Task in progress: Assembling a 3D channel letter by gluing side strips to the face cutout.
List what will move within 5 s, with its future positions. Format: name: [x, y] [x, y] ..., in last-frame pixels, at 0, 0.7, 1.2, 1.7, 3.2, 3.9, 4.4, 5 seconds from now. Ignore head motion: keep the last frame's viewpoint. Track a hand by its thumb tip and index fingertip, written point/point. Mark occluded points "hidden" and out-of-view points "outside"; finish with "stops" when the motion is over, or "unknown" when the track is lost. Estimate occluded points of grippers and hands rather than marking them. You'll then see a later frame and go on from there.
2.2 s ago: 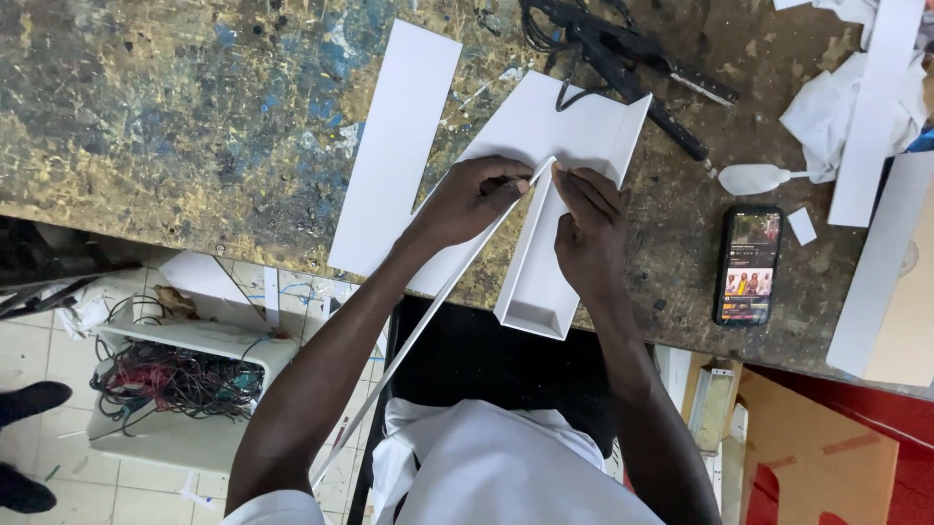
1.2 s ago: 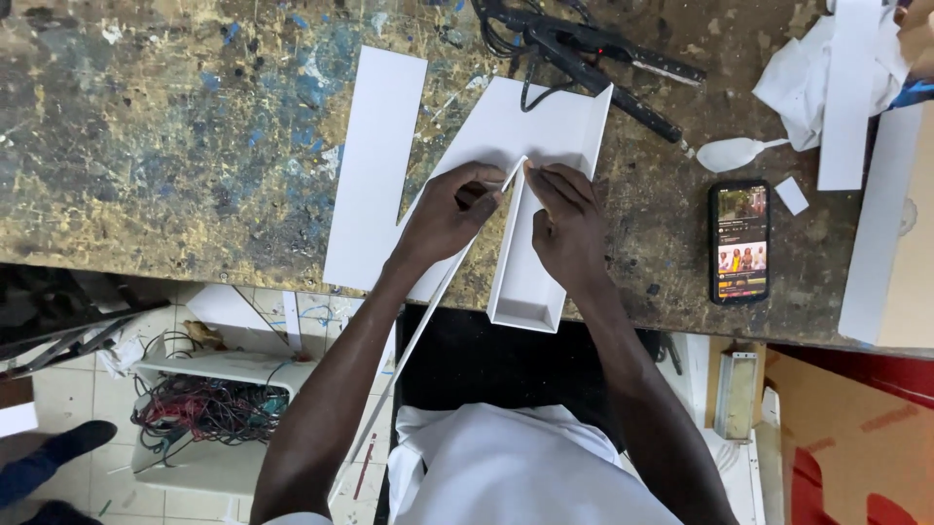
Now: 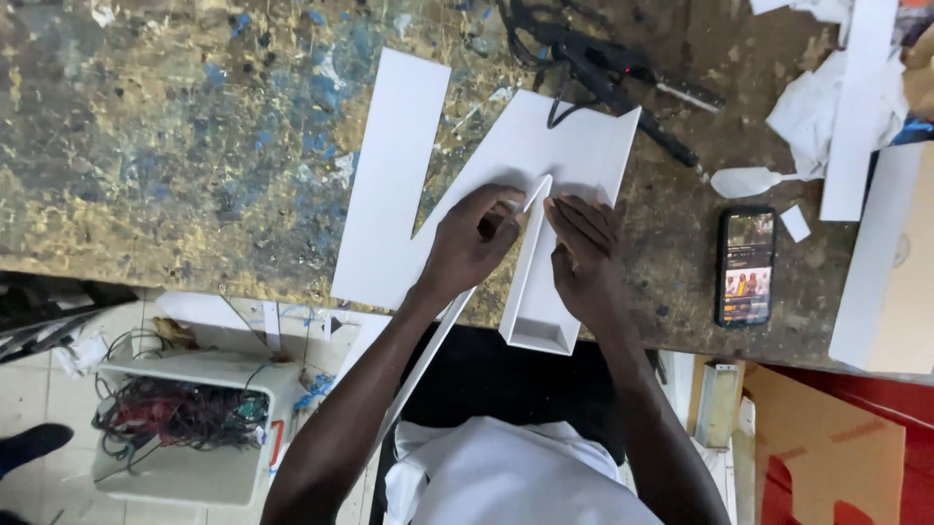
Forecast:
long white side strip: [450, 318] [447, 317] [435, 325] [434, 328] [432, 304] [429, 315] [446, 326] [452, 325]
left hand: [519, 214]/[524, 191] [509, 233]/[521, 199] [509, 234]/[524, 201] [508, 229]/[524, 200] [501, 214]/[525, 188] [507, 221]/[525, 192] [520, 216]/[527, 195] [524, 215]/[526, 200]

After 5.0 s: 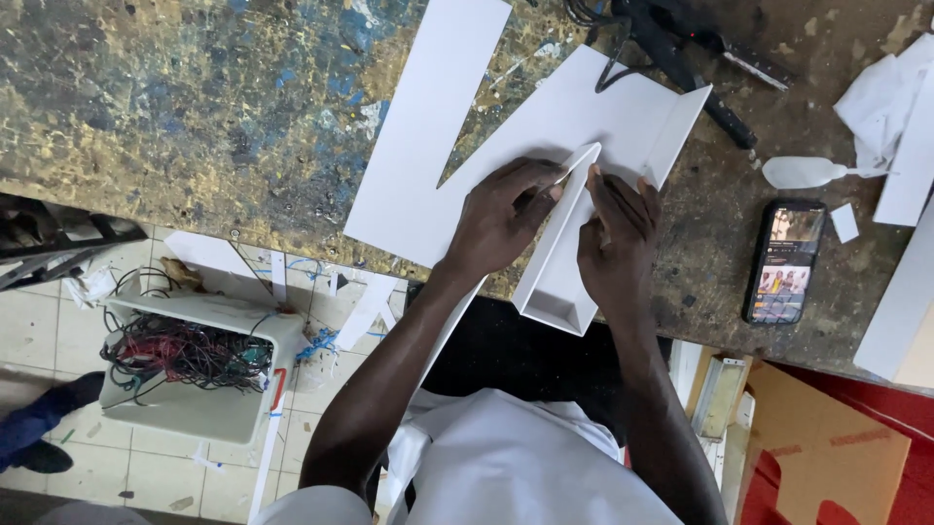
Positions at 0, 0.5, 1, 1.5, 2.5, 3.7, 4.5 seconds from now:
long white side strip: [470, 298] [463, 292] [473, 281] [470, 282] [518, 212] [525, 201] [535, 192]
small white glue bottle: [800, 172] [800, 172] [800, 172] [802, 162] [622, 63] [583, 73] [636, 69]
left hand: [560, 188]/[563, 172] [561, 185]/[562, 170] [549, 184]/[558, 173] [548, 178]/[554, 168] [549, 182]/[562, 161] [548, 185]/[567, 154] [559, 172]/[569, 157]
right hand: [598, 218]/[591, 169] [602, 213]/[596, 172] [722, 237]/[786, 202] [780, 169]/[803, 174] [596, 79]/[603, 30] [561, 96]/[555, 60] [609, 83]/[615, 55]

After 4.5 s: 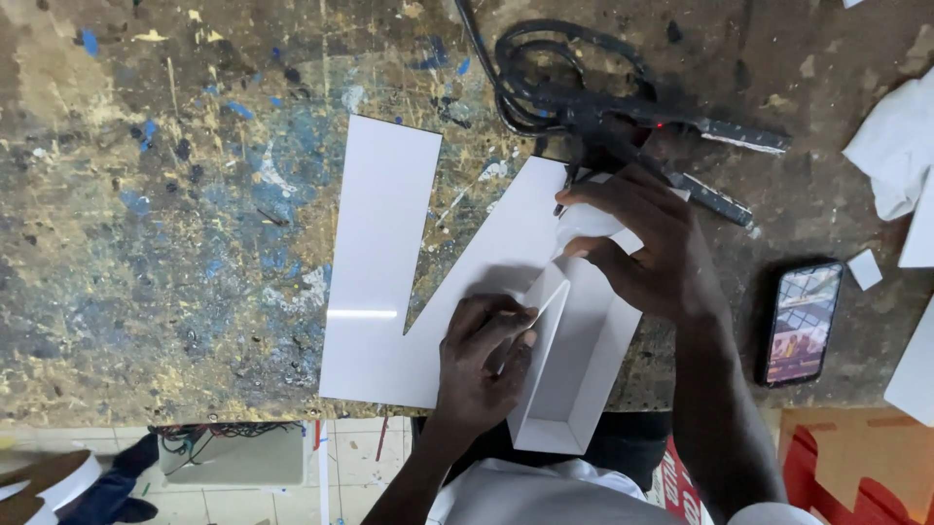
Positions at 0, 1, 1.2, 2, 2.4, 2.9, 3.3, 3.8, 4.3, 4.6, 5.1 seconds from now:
long white side strip: [502, 365] [517, 346] [517, 356] [493, 360] [490, 367] [450, 418] [416, 428] [418, 434] [420, 436] [422, 437] [430, 435]
small white glue bottle: [591, 229] [642, 254] [655, 275] [695, 279] [699, 292] stops
left hand: [525, 333]/[534, 314] [533, 335]/[536, 320] [530, 333]/[538, 317] [523, 331]/[525, 319] [523, 331]/[526, 318] [498, 357]/[509, 318] [483, 353]/[502, 319] [489, 349]/[500, 318] [489, 352]/[501, 321] [493, 352]/[504, 322] [498, 353]/[509, 322]
right hand: [564, 234]/[566, 203] [609, 255]/[610, 227] [608, 282]/[621, 238] [661, 274]/[707, 254] [653, 330]/[646, 321] [566, 289]/[559, 279] [570, 287]/[559, 278] [572, 286]/[561, 275] [570, 285]/[558, 273] stops

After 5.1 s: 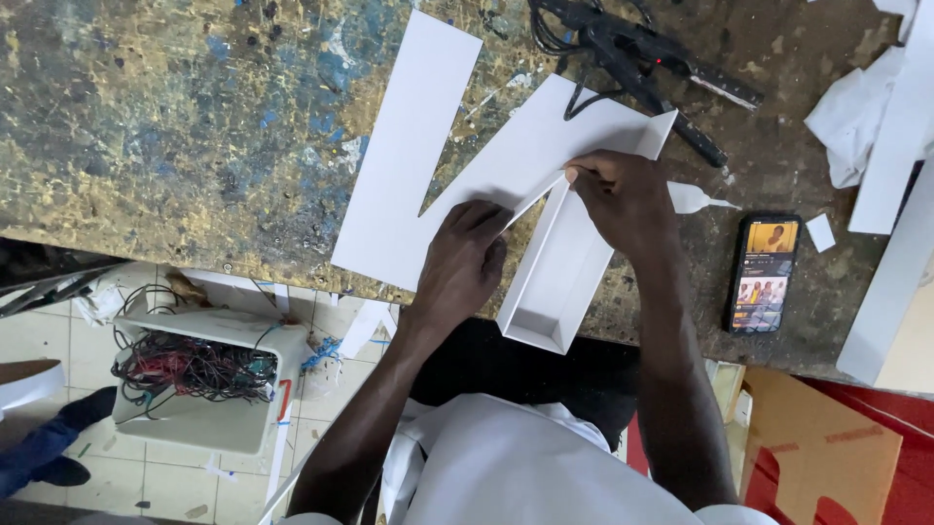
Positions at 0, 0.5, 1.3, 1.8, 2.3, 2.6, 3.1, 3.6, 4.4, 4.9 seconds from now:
long white side strip: [432, 306] [429, 306] [423, 306] [426, 305] [427, 314] [427, 313] [424, 313] [409, 309] [423, 313] [431, 310]
left hand: [505, 237]/[517, 213] [502, 240]/[518, 217] [498, 242]/[518, 219] [512, 234]/[522, 216] [533, 214]/[527, 210] [532, 211]/[527, 208] [529, 210]/[526, 207] [528, 209]/[523, 209] [532, 211]/[525, 213] [522, 212]/[540, 194]

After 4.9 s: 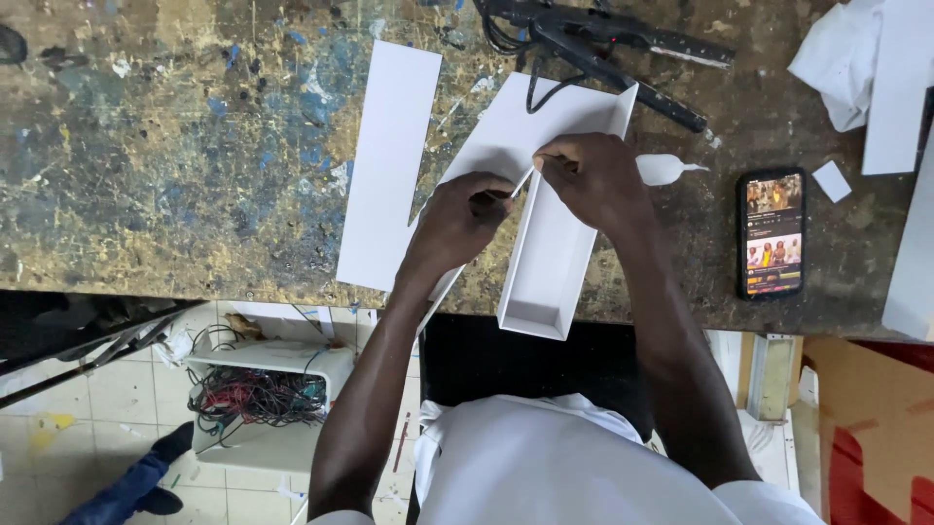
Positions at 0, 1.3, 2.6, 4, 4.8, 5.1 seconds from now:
long white side strip: [429, 312] [440, 305] [454, 298] [448, 303] [435, 320] [438, 330]
left hand: [503, 207]/[519, 189] [516, 195]/[518, 179] [511, 196]/[511, 186] [515, 197]/[510, 187] [499, 250]/[498, 213] [503, 231]/[503, 214]
right hand: [545, 161]/[535, 155] [583, 179]/[565, 164] [819, 245]/[819, 224] [559, 199]/[533, 186] [559, 213]/[523, 192] [562, 220]/[533, 198]

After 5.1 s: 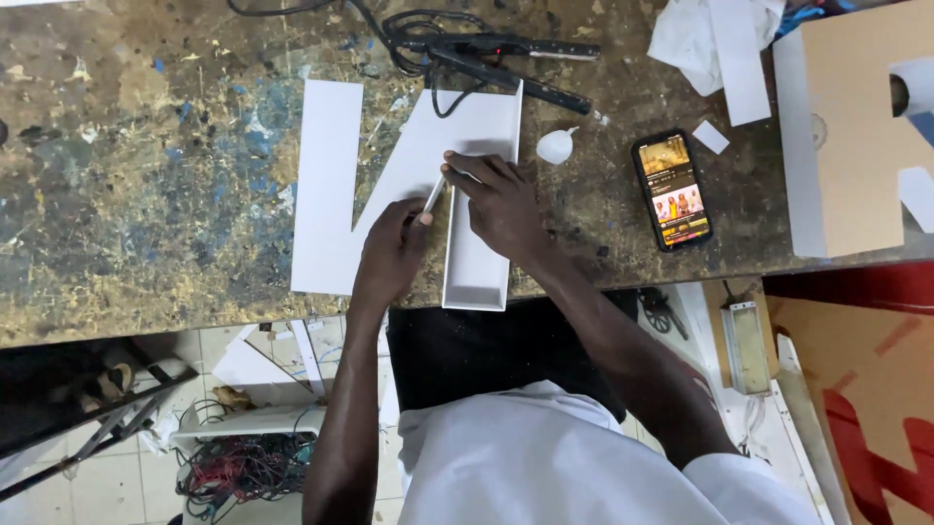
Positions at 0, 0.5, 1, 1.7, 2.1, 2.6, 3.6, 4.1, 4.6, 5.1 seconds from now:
white letter N cutout with side walls: [407, 188] [406, 194] [424, 201] [425, 202] [420, 196] [425, 200] stops
long white side strip: [382, 309] [372, 327] [382, 337] [384, 338] [361, 343] [368, 349] [363, 324] [355, 319] [358, 319] [361, 334]
left hand: [426, 209]/[428, 198] [439, 229]/[416, 207] [454, 250]/[437, 219] [444, 248]/[433, 235] [436, 245]/[431, 241] [435, 241]/[446, 221] [427, 229]/[443, 207] [425, 229]/[441, 205] [436, 237]/[451, 207] [431, 241]/[444, 209]
right hand: [478, 194]/[447, 177] [485, 201]/[450, 180] [503, 216]/[468, 191] [504, 217]/[465, 191] [502, 215]/[464, 191] [493, 206]/[462, 182] [485, 197]/[463, 178] [484, 198]/[462, 174] [495, 207]/[466, 198] [480, 206]/[457, 205]

